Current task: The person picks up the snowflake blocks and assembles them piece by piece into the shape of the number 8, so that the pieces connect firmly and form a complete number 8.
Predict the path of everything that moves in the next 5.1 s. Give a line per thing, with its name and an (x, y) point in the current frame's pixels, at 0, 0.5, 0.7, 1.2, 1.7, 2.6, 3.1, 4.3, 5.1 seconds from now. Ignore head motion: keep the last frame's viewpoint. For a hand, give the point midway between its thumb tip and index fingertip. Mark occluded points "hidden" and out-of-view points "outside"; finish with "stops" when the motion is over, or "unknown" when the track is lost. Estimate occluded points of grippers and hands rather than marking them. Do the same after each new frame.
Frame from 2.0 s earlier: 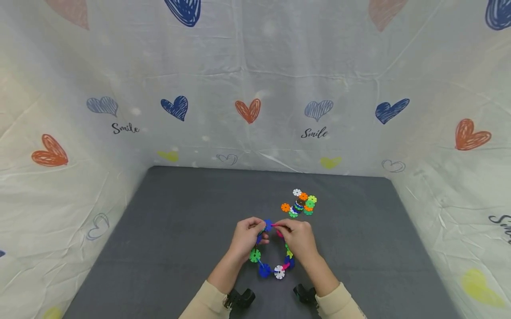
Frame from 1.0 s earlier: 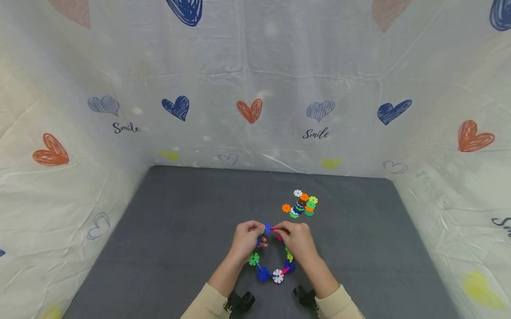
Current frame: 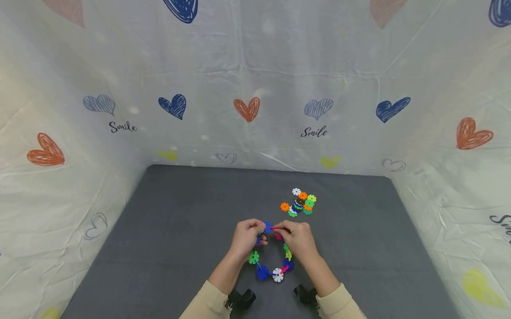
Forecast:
multicolored snowflake block ring: (271, 253) (272, 252) (270, 251) (270, 249) (271, 252) (270, 249) (270, 247) (271, 242) (275, 237)

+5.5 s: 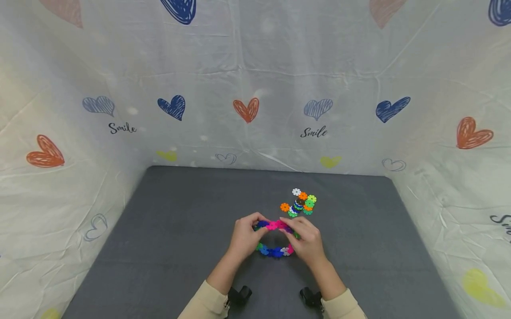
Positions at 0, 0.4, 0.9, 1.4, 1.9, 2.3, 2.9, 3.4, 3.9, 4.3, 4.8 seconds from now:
multicolored snowflake block ring: (275, 239) (274, 241) (278, 244) (272, 249) (271, 239) (261, 229) (254, 222) (254, 219) (257, 214) (258, 218) (259, 221)
orange snowflake block: (284, 207) (284, 207) (284, 207) (284, 207) (284, 207) (284, 207) (285, 207) (283, 221) (279, 225) (279, 228) (281, 230)
left hand: (268, 225) (269, 227) (273, 225) (265, 226) (257, 221) (246, 213) (269, 235) (267, 228) (269, 227) (270, 230) (271, 233)
right hand: (279, 226) (277, 225) (279, 227) (273, 230) (279, 222) (296, 226) (284, 211) (283, 222) (278, 226) (278, 229) (279, 231)

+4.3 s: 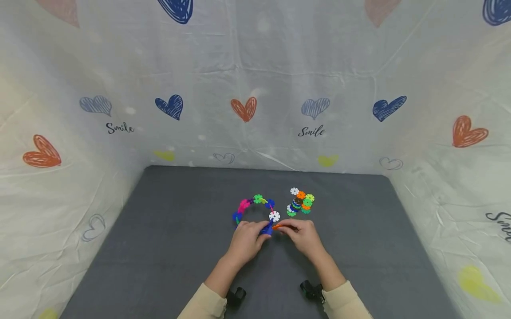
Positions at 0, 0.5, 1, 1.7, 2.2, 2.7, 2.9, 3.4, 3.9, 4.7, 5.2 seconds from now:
multicolored snowflake block ring: (256, 217) (257, 220) (258, 220) (261, 222) (260, 220) (252, 223) (248, 225) (247, 225) (247, 226) (250, 222) (253, 220)
green snowflake block: (291, 213) (291, 213) (291, 213) (291, 213) (291, 213) (291, 213) (291, 213) (292, 220) (291, 225) (277, 226) (277, 231)
right hand: (276, 228) (277, 230) (278, 231) (275, 234) (277, 232) (280, 229) (288, 221) (288, 226) (288, 228) (276, 222) (274, 226)

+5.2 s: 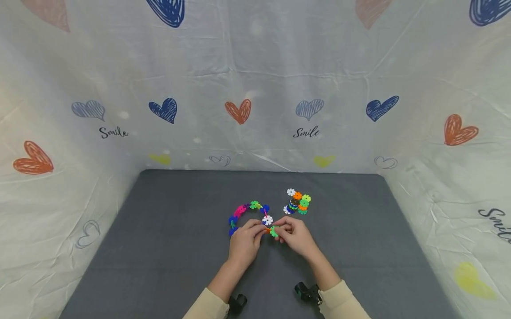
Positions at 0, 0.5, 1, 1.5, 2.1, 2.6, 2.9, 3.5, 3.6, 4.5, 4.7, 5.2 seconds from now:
multicolored snowflake block ring: (250, 222) (246, 225) (240, 233) stops
green snowflake block: (274, 232) (271, 225) (267, 227) (267, 227) (266, 225) (265, 227) stops
green snowflake block: (304, 203) (304, 203) (304, 203) (304, 202) (289, 212) (275, 229) stops
right hand: (271, 228) (275, 221) (300, 212) (305, 199) (287, 215) (272, 231) stops

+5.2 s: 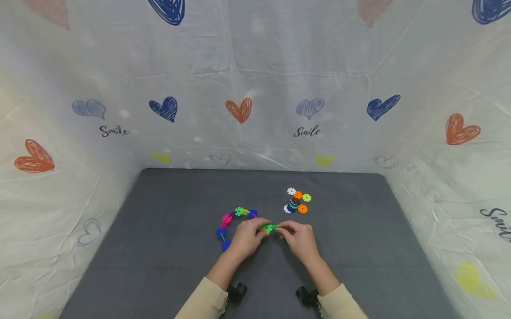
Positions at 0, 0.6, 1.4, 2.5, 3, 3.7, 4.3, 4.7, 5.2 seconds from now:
orange snowflake block: (303, 209) (303, 209) (303, 209) (303, 209) (303, 209) (303, 209) (303, 209) (304, 211) (289, 223)
left hand: (269, 228) (269, 229) (269, 229) (274, 231) (263, 223) (262, 237) (261, 236) (266, 219) (270, 224)
right hand: (275, 229) (275, 231) (276, 231) (273, 233) (273, 229) (274, 230) (293, 211) (302, 211) (289, 222)

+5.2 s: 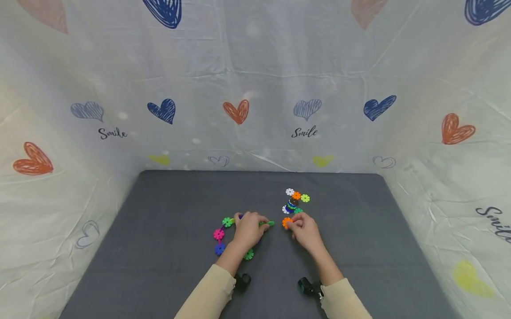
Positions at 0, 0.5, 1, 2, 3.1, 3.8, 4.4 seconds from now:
multicolored snowflake block ring: (237, 237) (236, 236) (237, 236) (233, 239) (232, 240) (233, 243) (232, 246)
orange snowflake block: (287, 223) (278, 224) (278, 226) (270, 216) (269, 219) (270, 221) (272, 225)
dark green snowflake block: (298, 211) (298, 211) (298, 211) (298, 212) (278, 221) (277, 223) (277, 227)
right hand: (288, 222) (277, 221) (277, 222) (299, 210) (276, 223) (276, 224) (277, 228)

